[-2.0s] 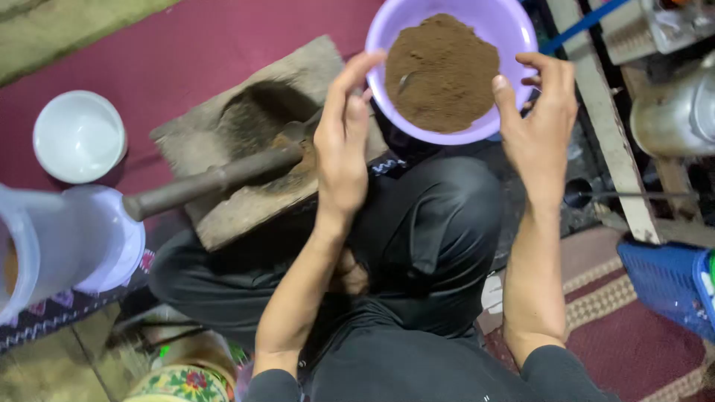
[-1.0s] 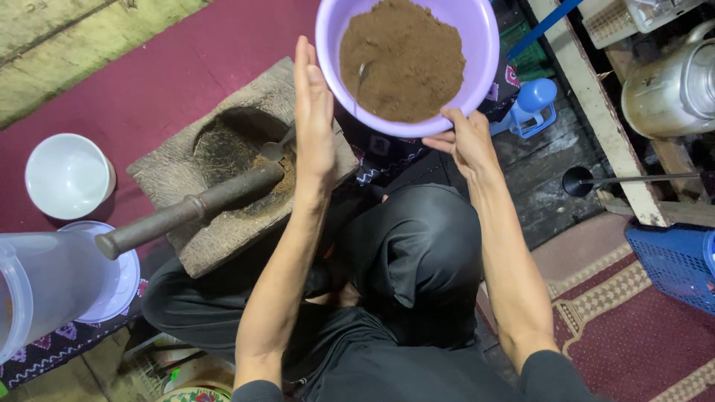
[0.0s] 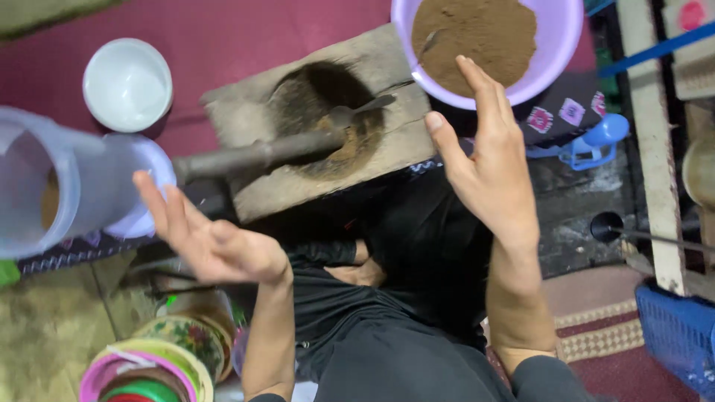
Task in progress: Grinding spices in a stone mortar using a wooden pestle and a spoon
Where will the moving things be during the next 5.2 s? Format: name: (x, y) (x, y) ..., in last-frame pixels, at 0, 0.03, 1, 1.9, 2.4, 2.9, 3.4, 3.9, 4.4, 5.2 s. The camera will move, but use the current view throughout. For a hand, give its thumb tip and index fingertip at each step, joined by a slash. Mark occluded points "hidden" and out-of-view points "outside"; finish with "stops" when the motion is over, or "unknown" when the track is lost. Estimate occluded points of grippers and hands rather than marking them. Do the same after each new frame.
dark wooden pestle: (255, 155) (255, 155) (255, 155) (220, 175) (218, 185) (233, 187) stops
metal spoon: (362, 108) (362, 108) (362, 108) (358, 107) (356, 121) (356, 126) (346, 157) (343, 152) (327, 160) (335, 139)
left hand: (211, 228)/(170, 190) (210, 223)/(156, 194) (223, 153)/(200, 126) (108, 184)/(156, 207) (88, 211)/(139, 221) (106, 231)/(157, 228) (104, 235)/(157, 226) (99, 241)/(156, 226) stops
right hand: (433, 115)/(461, 61) (421, 113)/(449, 60) (366, 116)/(390, 69) (343, 104)/(340, 98) (335, 123)/(329, 113) (327, 120)/(326, 113) (325, 166)/(314, 150) (309, 153)/(299, 136) (295, 158)/(302, 149) (297, 135)/(299, 128)

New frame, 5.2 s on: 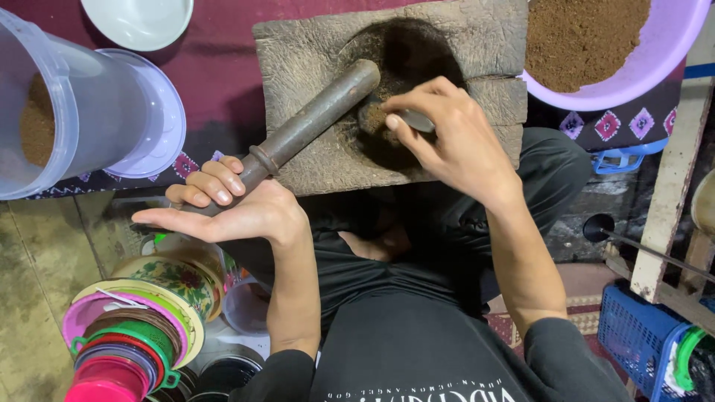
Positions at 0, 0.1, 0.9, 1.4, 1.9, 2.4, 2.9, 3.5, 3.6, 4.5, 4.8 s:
dark wooden pestle: (269, 155) (269, 153) (266, 155) (268, 151) (271, 153) (274, 147) (280, 147) (406, 123) (416, 130) (405, 139) (407, 135)
metal spoon: (402, 117) (404, 116) (429, 155) (410, 124) (427, 125) (422, 126) (498, 79) (540, 85) (542, 86) (539, 100) (535, 97)
left hand: (140, 228)/(207, 210) (139, 228)/(207, 208) (135, 224)/(202, 207) (135, 224)/(203, 209) (137, 222)/(208, 208) (145, 217)/(211, 204) (145, 206)/(214, 203) (417, 107)/(399, 150) (427, 124)/(413, 163) (427, 129)/(399, 167) (410, 122)/(410, 161)
right hand: (389, 121)/(385, 107) (392, 118)/(387, 106) (429, 167)/(426, 147) (405, 127)/(404, 119) (428, 124)/(429, 112) (421, 131)/(426, 122) (541, 64)/(512, 76) (616, 103)/(575, 90) (615, 102)/(574, 90) (608, 112)/(569, 97) (605, 111)/(568, 98)

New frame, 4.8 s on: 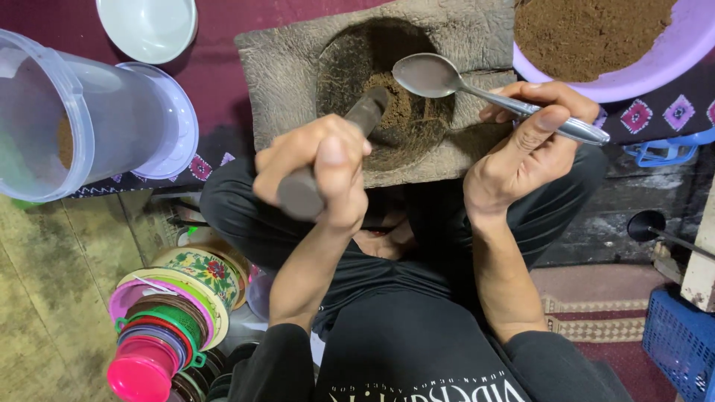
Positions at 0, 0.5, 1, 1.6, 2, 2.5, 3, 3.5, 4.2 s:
dark wooden pestle: (337, 145) (324, 155) (330, 141) (331, 150) (311, 157) (333, 144) (345, 140) (334, 147) (346, 154)
left hand: (331, 134)/(349, 170) (341, 143)/(320, 188) (336, 122)/(346, 157) (326, 135)/(340, 170) (342, 153)/(303, 203) (346, 124)/(350, 161) (339, 130)/(349, 163) (351, 137)/(333, 182) (350, 143)/(374, 164)
right hand: (560, 112)/(532, 96) (557, 117)/(527, 98) (551, 115)/(524, 98) (545, 113)/(523, 97) (564, 123)/(536, 101) (563, 125)/(532, 102) (560, 123)/(532, 101) (559, 119)/(530, 100) (559, 117)/(527, 102)

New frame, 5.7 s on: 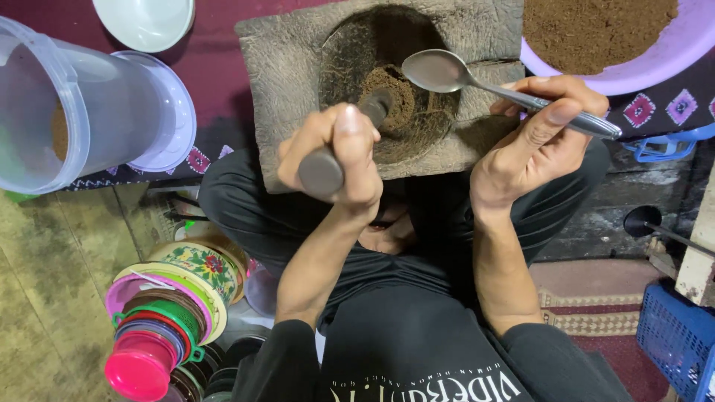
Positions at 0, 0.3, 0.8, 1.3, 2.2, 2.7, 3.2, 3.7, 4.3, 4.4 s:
dark wooden pestle: (349, 136) (343, 142) (355, 132) (339, 143) (348, 128) (330, 137) (342, 141) (345, 140) (334, 140) (332, 140)
metal spoon: (503, 93) (501, 98) (498, 91) (499, 93) (494, 92) (494, 90) (492, 95) (493, 95) (485, 96) (486, 96)
left hand: (347, 115)/(363, 142) (351, 121)/(349, 159) (370, 119)/(361, 160) (333, 153)/(342, 185) (378, 119)/(354, 162) (316, 152)/(332, 183) (364, 145)/(352, 175) (368, 134)/(354, 170) (338, 131)/(335, 165) (335, 135)/(333, 168)
right hand: (571, 107)/(539, 92) (568, 112)/(531, 95) (566, 106)/(534, 90) (567, 104)/(536, 89) (559, 100)/(528, 90) (562, 99)/(530, 89) (559, 106)/(529, 93) (559, 104)/(527, 93) (550, 98)/(516, 89) (549, 100)/(514, 89)

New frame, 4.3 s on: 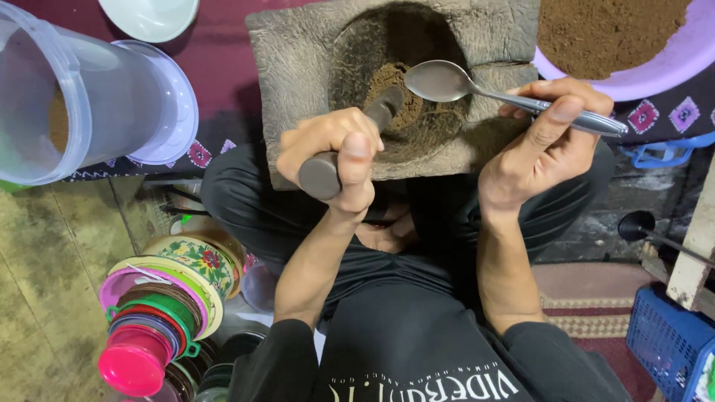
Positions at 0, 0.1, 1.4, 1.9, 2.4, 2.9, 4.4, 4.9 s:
dark wooden pestle: (355, 137) (353, 138) (358, 137) (342, 128) (330, 143) (345, 138) (342, 143) (347, 151)
left hand: (362, 129)/(353, 164) (359, 133)/(351, 166) (365, 130)/(363, 166) (329, 118)/(336, 156) (322, 156)/(331, 185) (344, 132)/(345, 165) (352, 150)/(345, 183) (349, 163)/(348, 188)
right hand: (577, 103)/(538, 93) (577, 105)/(537, 92) (575, 103)/(538, 93) (570, 99)/(533, 93) (566, 100)/(529, 95) (568, 103)/(529, 93) (560, 95)/(524, 91) (561, 98)/(527, 93)

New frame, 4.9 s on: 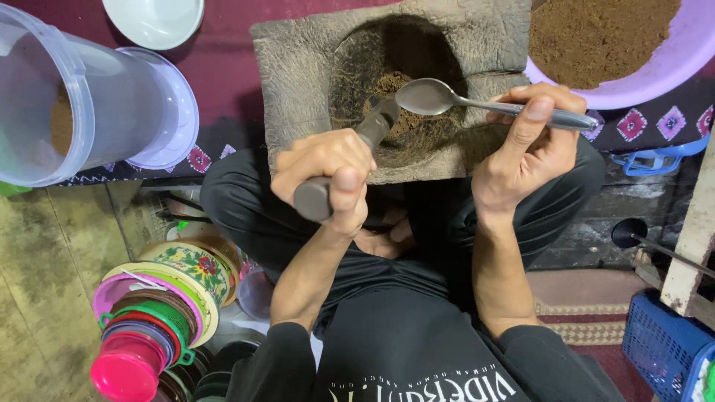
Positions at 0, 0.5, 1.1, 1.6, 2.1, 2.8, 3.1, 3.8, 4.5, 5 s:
dark wooden pestle: (350, 153) (350, 148) (354, 145) (349, 156) (345, 153) (343, 148) (353, 145) (370, 139) (363, 136) (357, 153)
left hand: (352, 163)/(349, 189) (357, 150)/(350, 177) (363, 149)/(355, 179) (370, 164)/(363, 194) (345, 176)/(349, 184) (339, 175)/(345, 196) (357, 144)/(354, 174) (391, 124)/(370, 166) (382, 117)/(355, 162) (374, 164)/(364, 190)
right hand: (549, 104)/(518, 100) (546, 104)/(516, 98) (544, 100)/(514, 99) (544, 103)/(517, 101) (540, 105)/(513, 101) (544, 104)/(514, 100) (544, 104)/(515, 100) (567, 109)/(544, 98) (559, 107)/(538, 97) (559, 107)/(537, 101)

